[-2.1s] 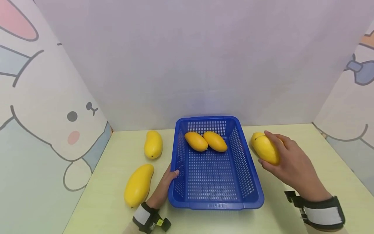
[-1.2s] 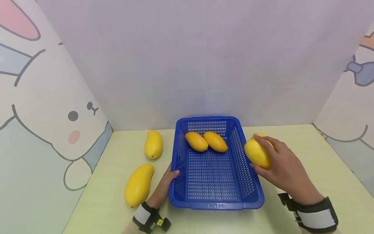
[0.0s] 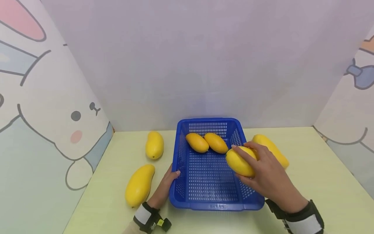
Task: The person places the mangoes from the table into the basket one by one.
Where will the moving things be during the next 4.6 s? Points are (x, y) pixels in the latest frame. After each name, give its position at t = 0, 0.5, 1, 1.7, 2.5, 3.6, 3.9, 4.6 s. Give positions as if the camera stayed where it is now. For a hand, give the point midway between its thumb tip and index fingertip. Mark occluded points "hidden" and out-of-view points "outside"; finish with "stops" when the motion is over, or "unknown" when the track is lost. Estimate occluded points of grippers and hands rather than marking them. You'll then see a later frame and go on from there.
large yellow mango: (243, 162) (240, 163) (235, 161) (216, 156) (199, 155) (198, 162) stops
right hand: (237, 162) (235, 163) (231, 162) (211, 157) (195, 157) (193, 162) stops

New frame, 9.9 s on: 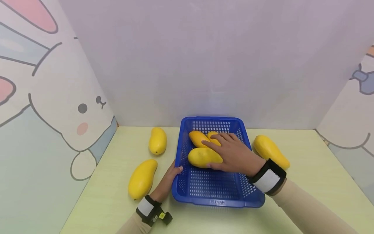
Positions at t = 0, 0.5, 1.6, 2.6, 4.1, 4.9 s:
right hand: (208, 153) (213, 150) (230, 146) (241, 150) (261, 142) (266, 142)

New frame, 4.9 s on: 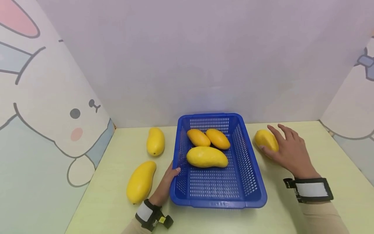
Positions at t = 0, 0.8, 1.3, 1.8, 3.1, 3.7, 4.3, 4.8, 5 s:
large yellow mango: (269, 144) (269, 144) (268, 143) (268, 144) (268, 137) (264, 137) (255, 141) hidden hidden
right hand: (267, 137) (263, 141) (265, 142) (266, 142) (271, 133) (268, 133) (259, 136) (252, 140) (250, 141)

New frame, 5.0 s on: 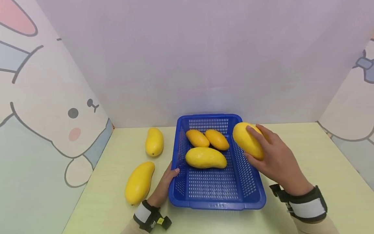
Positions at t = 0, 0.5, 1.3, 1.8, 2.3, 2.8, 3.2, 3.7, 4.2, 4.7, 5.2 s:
large yellow mango: (250, 140) (246, 143) (232, 145) (219, 147) (204, 160) (200, 169) (202, 175) (202, 178) stops
right hand: (249, 142) (245, 144) (231, 147) (218, 152) (203, 162) (199, 171) (199, 177) (198, 181) stops

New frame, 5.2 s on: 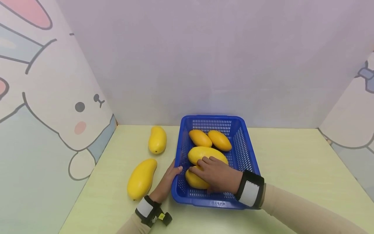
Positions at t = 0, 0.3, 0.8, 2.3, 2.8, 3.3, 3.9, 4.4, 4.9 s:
right hand: (200, 182) (199, 182) (199, 182) (209, 162) (222, 153) (232, 153) (237, 155) (238, 156) (244, 148)

